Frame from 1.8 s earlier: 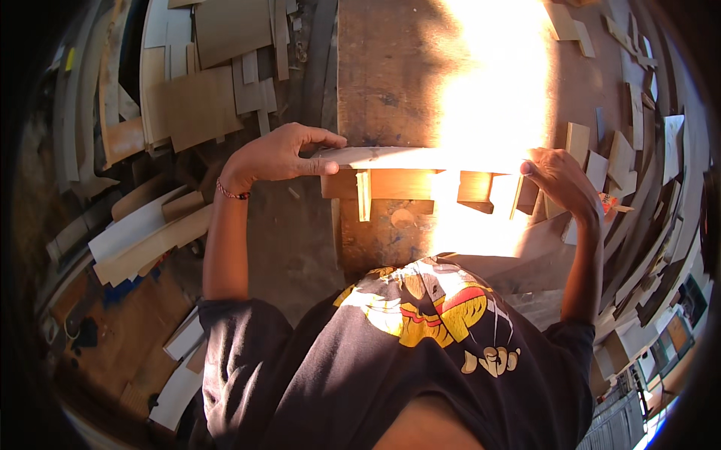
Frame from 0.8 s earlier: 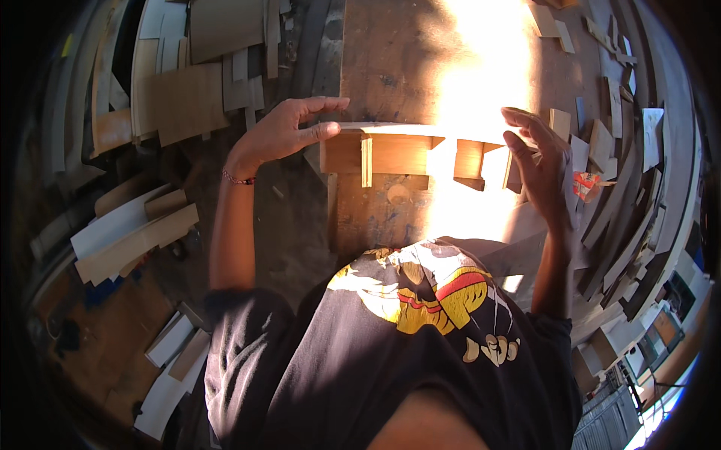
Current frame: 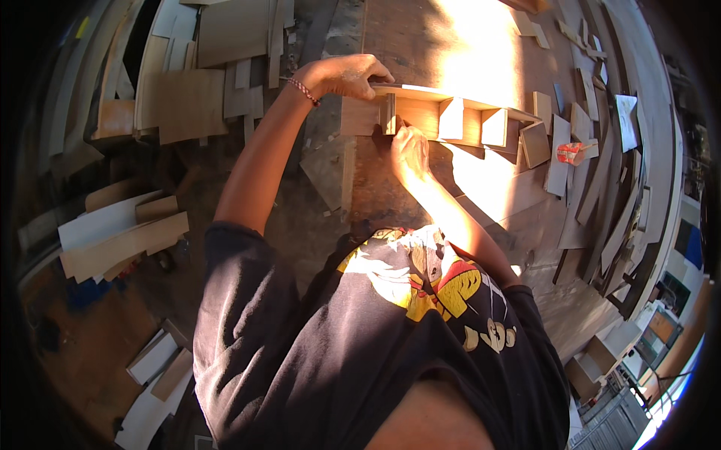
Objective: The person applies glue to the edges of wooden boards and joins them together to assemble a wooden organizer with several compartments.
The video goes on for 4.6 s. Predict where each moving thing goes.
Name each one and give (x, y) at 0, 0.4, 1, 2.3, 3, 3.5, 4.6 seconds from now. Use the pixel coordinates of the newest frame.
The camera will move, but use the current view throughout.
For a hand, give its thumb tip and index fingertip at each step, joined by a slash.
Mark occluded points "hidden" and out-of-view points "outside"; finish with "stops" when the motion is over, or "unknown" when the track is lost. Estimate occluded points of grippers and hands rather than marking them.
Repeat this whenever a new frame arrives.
left hand: (368, 94)/(390, 81) (361, 92)/(377, 91) (356, 94)/(375, 90) (355, 93)/(369, 97) stops
right hand: (400, 126)/(393, 130) (382, 130)/(395, 141) (380, 129)/(389, 133) (394, 127)/(389, 127) (391, 127)/(385, 130) (386, 124)/(385, 129) (394, 129)/(393, 130)

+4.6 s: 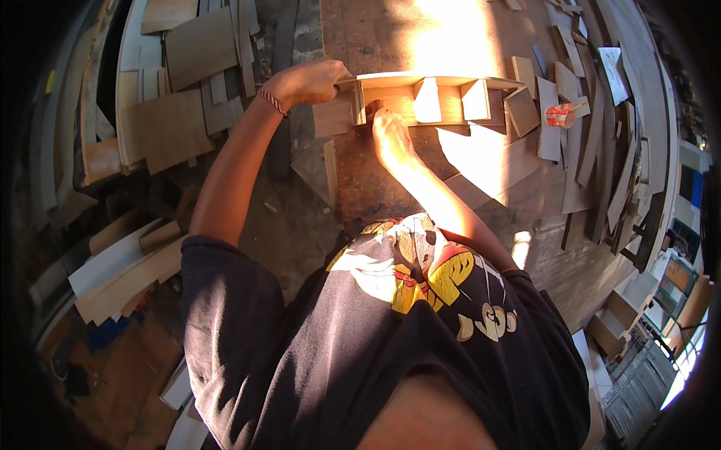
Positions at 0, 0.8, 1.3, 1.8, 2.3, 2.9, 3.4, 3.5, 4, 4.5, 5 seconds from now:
wooden organizer with compartments: (417, 98) (422, 95) (422, 95) (415, 96) (421, 98) (416, 96) (415, 97) (413, 98) (410, 106) (412, 111) (411, 115)
left hand: (326, 92)/(340, 91) (333, 88)/(339, 87) (334, 86)/(338, 84) (323, 90)/(335, 90) (329, 90)/(340, 89) (327, 92)/(330, 91) (332, 103)/(353, 80) (336, 101)/(346, 73) (292, 85)/(302, 87) (311, 118)/(308, 102) (308, 129)/(306, 111)
right hand: (375, 118)/(375, 119) (368, 114)/(376, 110) (374, 115)/(380, 116) (373, 118)/(371, 122) (361, 119)/(369, 113) (363, 145)/(387, 133) (509, 71)/(511, 67) (499, 71)/(501, 69) (510, 74)/(499, 79) (543, 86)/(513, 88) (544, 91)/(522, 100)

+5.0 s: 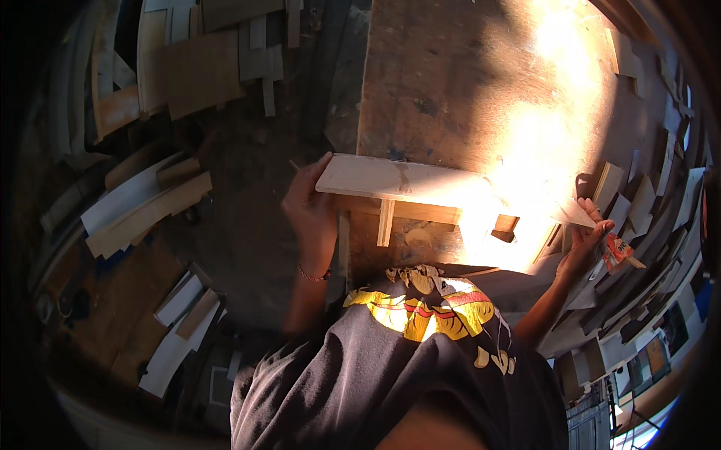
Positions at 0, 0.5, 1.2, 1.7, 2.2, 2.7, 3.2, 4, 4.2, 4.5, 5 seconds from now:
wooden organizer with compartments: (455, 200) (455, 203) (455, 207) (457, 211) (459, 208) (461, 200) (463, 221) (421, 268) (424, 264) (423, 255) (422, 246)
left hand: (327, 179)/(329, 155) (332, 187)/(330, 161) (333, 181)/(334, 165) (333, 182)/(331, 171) (328, 180)/(320, 161) (336, 173)/(336, 161) (338, 202)/(337, 188) (293, 292)/(263, 266) (290, 292)/(263, 270) (290, 289)/(265, 268) (285, 280)/(264, 259)
right hand: (614, 226)/(589, 202) (615, 225)/(589, 209) (609, 223)/(587, 207) (603, 220)/(582, 205) (607, 216)/(586, 201) (615, 226)/(601, 195) (620, 251)/(596, 199) (548, 244)/(564, 195) (532, 230)/(547, 188) (532, 209)/(546, 174) (562, 188)/(572, 158)

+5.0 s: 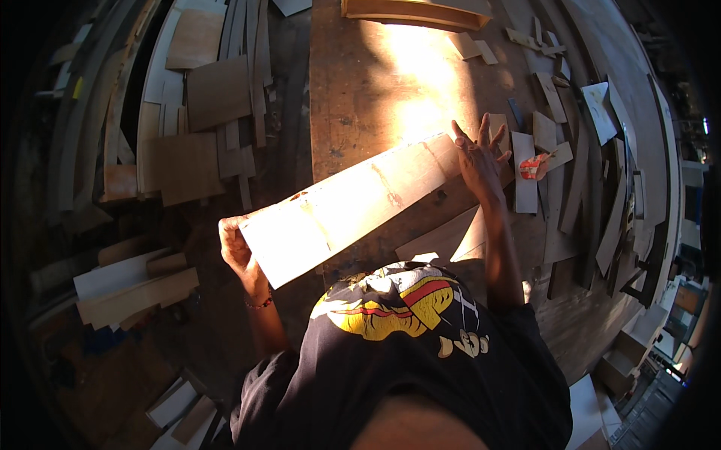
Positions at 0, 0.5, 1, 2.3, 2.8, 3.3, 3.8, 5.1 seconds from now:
wooden organizer with compartments: (358, 201) (355, 191) (383, 199) (378, 194) (377, 194) (373, 199) (372, 198) (364, 198)
left hand: (261, 239)/(246, 224) (259, 221)/(249, 212) (288, 214)/(290, 213) (288, 210)/(278, 196) (286, 214)/(277, 200) (282, 220)/(272, 204) (284, 218)/(275, 203) (288, 221)/(283, 212)
right hand: (451, 139)/(455, 124) (488, 150)/(470, 129) (499, 130)/(478, 132) (479, 167)/(480, 164) (478, 162)/(483, 159) (479, 166)/(484, 163) (485, 170)/(489, 162) (358, 190)/(352, 186)

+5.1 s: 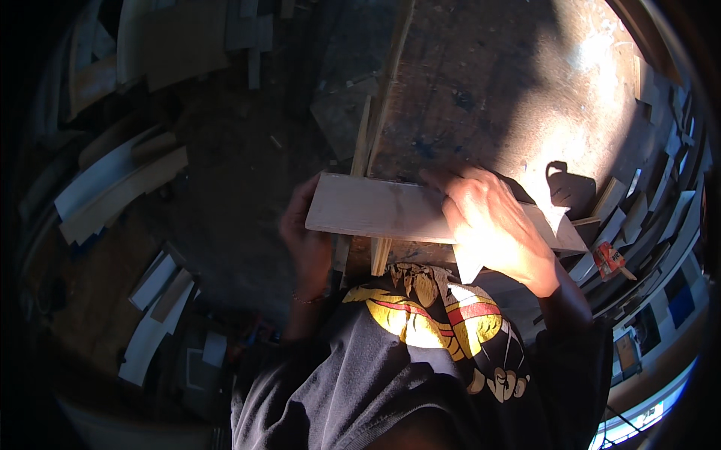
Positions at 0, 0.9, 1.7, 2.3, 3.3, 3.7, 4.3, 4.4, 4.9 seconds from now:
right hand: (453, 213)/(440, 187) (425, 224)/(429, 211) (419, 212)/(408, 190) (380, 217)/(372, 191) (430, 177)/(372, 170) (433, 202)/(401, 193) (473, 199)/(444, 190) (466, 205)/(438, 192) (495, 228)/(476, 197)

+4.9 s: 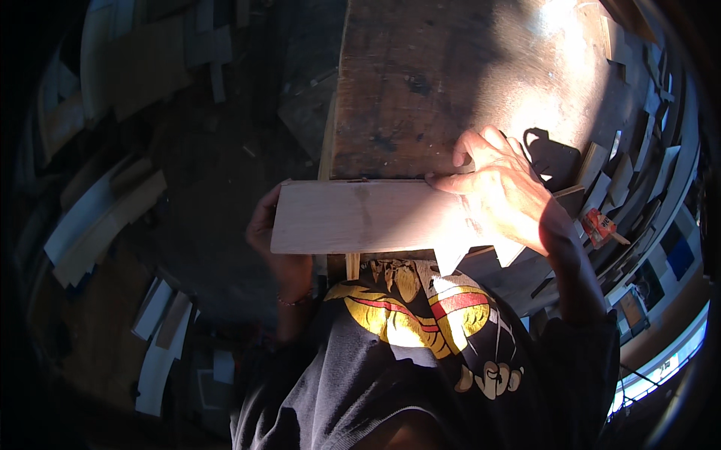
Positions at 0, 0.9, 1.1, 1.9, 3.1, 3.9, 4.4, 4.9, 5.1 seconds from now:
left hand: (288, 201)/(286, 181) (286, 210)/(284, 187) (283, 208)/(280, 190) (279, 215)/(277, 191) (302, 223)/(274, 187) unknown
right hand: (467, 208)/(442, 179) (512, 214)/(503, 178) (518, 211)/(512, 176) (538, 197)/(540, 155) (558, 199)/(543, 181) (501, 202)/(479, 183) (494, 205)/(471, 184) (482, 211)/(463, 186) (490, 201)/(470, 181)

